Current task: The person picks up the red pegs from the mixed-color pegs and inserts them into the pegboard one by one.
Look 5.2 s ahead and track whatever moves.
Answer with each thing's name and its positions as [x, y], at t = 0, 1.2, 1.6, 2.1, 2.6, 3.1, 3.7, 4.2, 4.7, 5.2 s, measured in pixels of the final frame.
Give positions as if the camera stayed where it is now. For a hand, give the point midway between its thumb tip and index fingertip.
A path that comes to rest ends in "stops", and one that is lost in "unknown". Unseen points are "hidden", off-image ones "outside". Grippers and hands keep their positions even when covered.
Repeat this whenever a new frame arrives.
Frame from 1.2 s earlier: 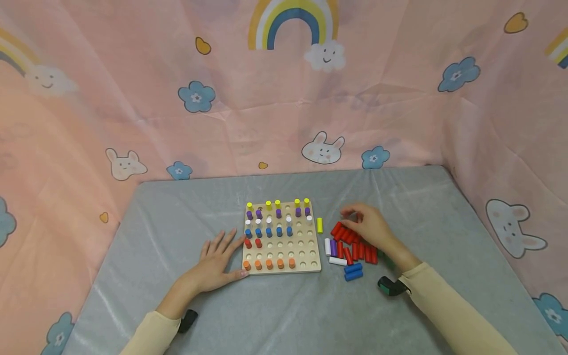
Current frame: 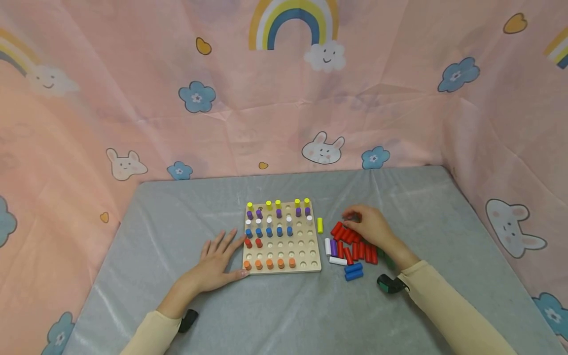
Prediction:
red peg: [351, 217] [351, 217] [349, 214] [345, 212] [340, 213] [334, 214] [330, 216] [326, 217] [319, 220] [313, 222]
right hand: [351, 220] [350, 221] [349, 218] [346, 215] [341, 215] [335, 216] [331, 219] [328, 220] [321, 223] [315, 224]

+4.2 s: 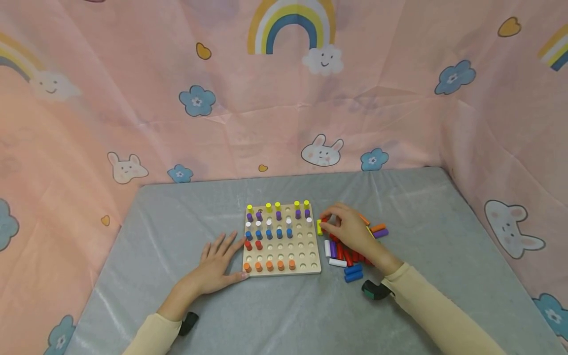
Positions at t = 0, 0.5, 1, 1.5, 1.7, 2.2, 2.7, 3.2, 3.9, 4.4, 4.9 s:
red peg: [325, 219] [319, 221] [312, 223] [305, 225] [301, 226] [292, 230] [287, 232] [280, 234] [275, 236] [272, 236] [270, 236]
right hand: [327, 222] [320, 224] [315, 226] [307, 228] [304, 228] [296, 233] [290, 235] [284, 235] [278, 237] stops

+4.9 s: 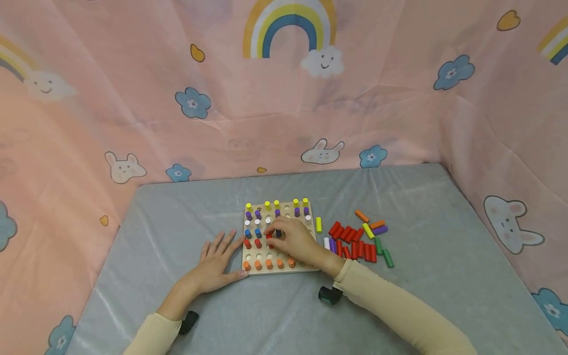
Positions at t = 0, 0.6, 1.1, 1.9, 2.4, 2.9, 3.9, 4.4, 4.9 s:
right hand: [273, 238] [273, 237] [273, 239] [272, 239] [273, 240] [274, 241] [286, 233] [297, 229] [312, 221]

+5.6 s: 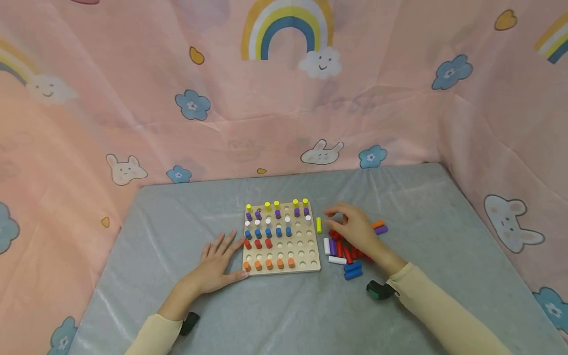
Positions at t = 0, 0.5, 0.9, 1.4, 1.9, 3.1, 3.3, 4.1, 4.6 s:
red peg: [332, 233] [332, 233] [332, 233] [334, 226] [335, 224] [334, 220] [333, 218] [331, 213] [329, 214]
right hand: [332, 218] [340, 223] [340, 226] [335, 230] [336, 227] [335, 223] [334, 221] [333, 216] [331, 216]

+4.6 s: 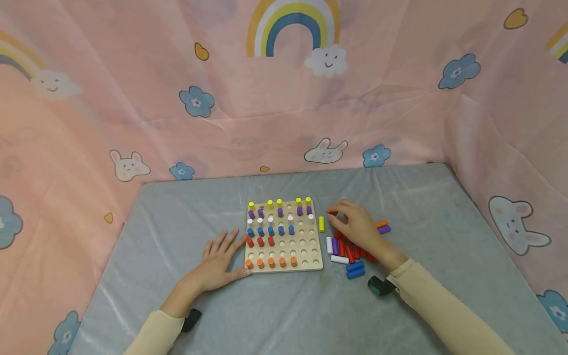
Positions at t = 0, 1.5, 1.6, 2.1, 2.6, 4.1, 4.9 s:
red peg: [333, 213] [319, 220] [318, 221] [314, 223] [306, 225] [289, 232] [283, 235]
right hand: [334, 215] [322, 224] [321, 224] [317, 226] [309, 228] [292, 235] [287, 237]

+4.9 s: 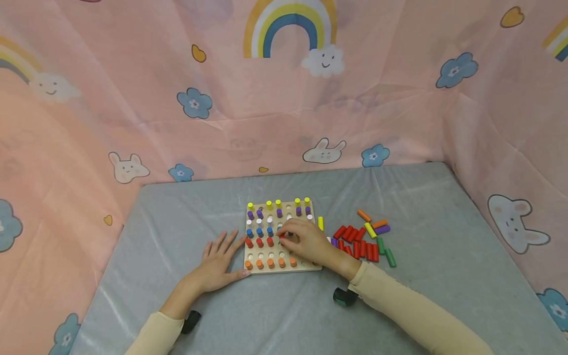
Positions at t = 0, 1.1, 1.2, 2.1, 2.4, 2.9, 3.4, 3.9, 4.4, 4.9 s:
right hand: [286, 237] [284, 239] [285, 239] [285, 239] [286, 238] [288, 237] [295, 232] [304, 228] [311, 226] [319, 224]

